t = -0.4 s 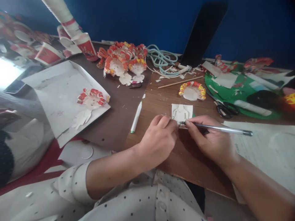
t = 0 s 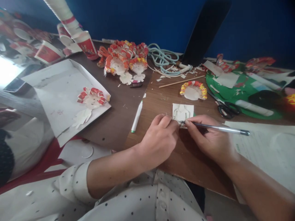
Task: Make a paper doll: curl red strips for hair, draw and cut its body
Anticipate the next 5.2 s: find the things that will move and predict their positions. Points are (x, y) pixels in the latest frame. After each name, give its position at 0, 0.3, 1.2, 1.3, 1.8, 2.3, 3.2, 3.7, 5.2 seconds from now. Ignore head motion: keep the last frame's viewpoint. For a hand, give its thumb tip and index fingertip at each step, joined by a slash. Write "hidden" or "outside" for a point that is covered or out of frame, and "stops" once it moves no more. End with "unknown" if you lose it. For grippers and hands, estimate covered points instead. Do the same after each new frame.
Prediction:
black and silver pen: (215, 128) (215, 128) (200, 141) (199, 141) (198, 141) (197, 142) (196, 142) (201, 142) (211, 99)
left hand: (176, 136)/(176, 131) (176, 136)/(175, 132) (175, 137)/(173, 136) (175, 137)/(173, 135) (174, 126)/(180, 116) (168, 123)/(178, 114) (172, 119)/(184, 109) (174, 122)/(189, 107) (186, 124)/(185, 116)
right hand: (187, 124)/(186, 123) (186, 124)/(186, 123) (192, 132)/(183, 119) (191, 133)/(182, 119) (193, 131)/(182, 122) (195, 131)/(182, 121) (192, 132)/(182, 122) (195, 132)/(185, 123) (190, 102)/(186, 101)

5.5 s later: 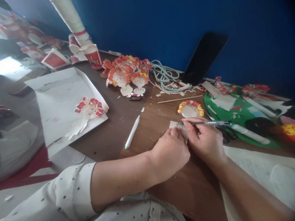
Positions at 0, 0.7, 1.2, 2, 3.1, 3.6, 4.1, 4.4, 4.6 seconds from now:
black and silver pen: (205, 123) (203, 125) (203, 126) (201, 127) (205, 132) (200, 135) (201, 145) (191, 160) (184, 163)
small white paper card with doll body outline: (178, 129) (178, 129) (177, 128) (176, 128) (180, 131) (179, 131) (183, 132) (183, 137) (183, 137)
left hand: (181, 145)/(182, 135) (184, 147)/(182, 139) (184, 147)/(184, 135) (185, 149)/(182, 141) (181, 148)/(180, 141) (180, 150)/(179, 142) (176, 144)/(176, 141) (178, 140)/(171, 138) (177, 143)/(169, 143)
right hand: (186, 124)/(183, 121) (185, 125)/(182, 124) (184, 126)/(180, 124) (181, 128)/(177, 126) (193, 123)/(190, 118) (190, 126)/(187, 122) (194, 137)/(193, 135) (190, 152)/(186, 149) (182, 154)/(179, 155)

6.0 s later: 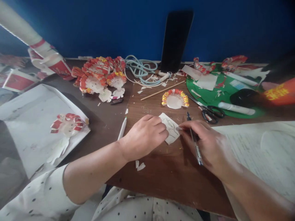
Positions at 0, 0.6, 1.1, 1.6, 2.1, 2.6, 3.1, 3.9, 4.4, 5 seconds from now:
black and silver pen: (195, 141) (194, 140) (194, 140) (191, 153) (187, 153) stops
left hand: (165, 136)/(164, 134) (164, 137)/(164, 136) (165, 138)/(163, 137) (165, 138)/(161, 139) (161, 137)/(160, 136) (161, 138)/(156, 140) (158, 144)/(157, 143) (159, 147)/(159, 142) (158, 148)/(160, 143) (159, 149)/(161, 142)
right hand: (184, 131)/(181, 127) (182, 132)/(180, 127) (183, 131)/(180, 127) (181, 142)/(173, 135) (180, 142)/(173, 134) (182, 142)/(174, 134) stops

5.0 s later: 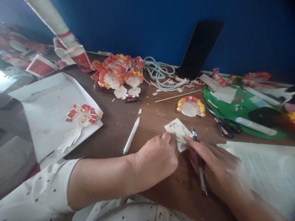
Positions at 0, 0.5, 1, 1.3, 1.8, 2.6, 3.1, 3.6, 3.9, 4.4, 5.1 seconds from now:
black and silver pen: (200, 163) (199, 163) (198, 161) (196, 157) (196, 158) (195, 158) (195, 159) (210, 160) (199, 176) stops
left hand: (169, 155)/(171, 148) (170, 155)/(171, 147) (170, 156)/(171, 148) (172, 157)/(173, 147) (172, 157)/(173, 147) (181, 152)/(184, 137) (179, 150)/(183, 136) (177, 150)/(181, 136) stops
right hand: (196, 152)/(187, 140) (195, 152)/(186, 142) (192, 151)/(186, 139) (191, 147)/(184, 138) (189, 147)/(185, 138) (193, 147)/(186, 142) (193, 147)/(185, 141) (198, 147)/(194, 139) (192, 160)/(185, 157) stops

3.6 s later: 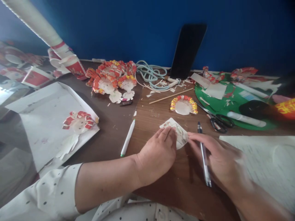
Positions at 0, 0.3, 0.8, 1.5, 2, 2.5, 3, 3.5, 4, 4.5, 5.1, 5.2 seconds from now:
black and silver pen: (204, 155) (194, 171) (193, 173) (193, 172) (195, 172) (228, 148) (213, 146) (213, 146) (217, 135) (213, 134) (212, 136) (212, 136)
left hand: (172, 148)/(176, 134) (173, 148)/(176, 136) (171, 148)/(176, 135) (172, 147)/(177, 136) (174, 146)/(177, 135) (174, 147)/(178, 135) (174, 147)/(177, 138) (175, 146)/(178, 135) (172, 148)/(174, 140) stops
right hand: (192, 144)/(188, 136) (187, 157)/(180, 155) (189, 156)/(178, 153) (188, 157)/(179, 155) (187, 157)/(180, 153) (200, 133)/(193, 119) (194, 136)/(191, 122) (195, 135)/(192, 121) (191, 129)/(191, 125) (187, 130)/(188, 127) stops

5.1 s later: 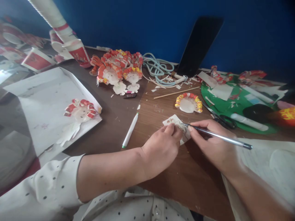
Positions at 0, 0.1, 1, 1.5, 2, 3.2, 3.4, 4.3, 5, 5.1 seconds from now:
black and silver pen: (216, 135) (216, 135) (213, 137) (213, 137) (215, 137) (209, 135) (209, 135) (210, 133) (209, 124) (209, 124)
left hand: (174, 145)/(175, 138) (174, 145)/(175, 138) (174, 143)/(176, 136) (174, 143)/(178, 133) stops
right hand: (191, 127)/(192, 125) (191, 127)/(192, 125) (189, 128)/(190, 126) (189, 128)/(190, 125) (190, 128)/(192, 125) (187, 126)/(188, 124) (187, 126)/(188, 124) (186, 125)/(187, 123) (183, 122)/(183, 123) (184, 121)/(185, 122)

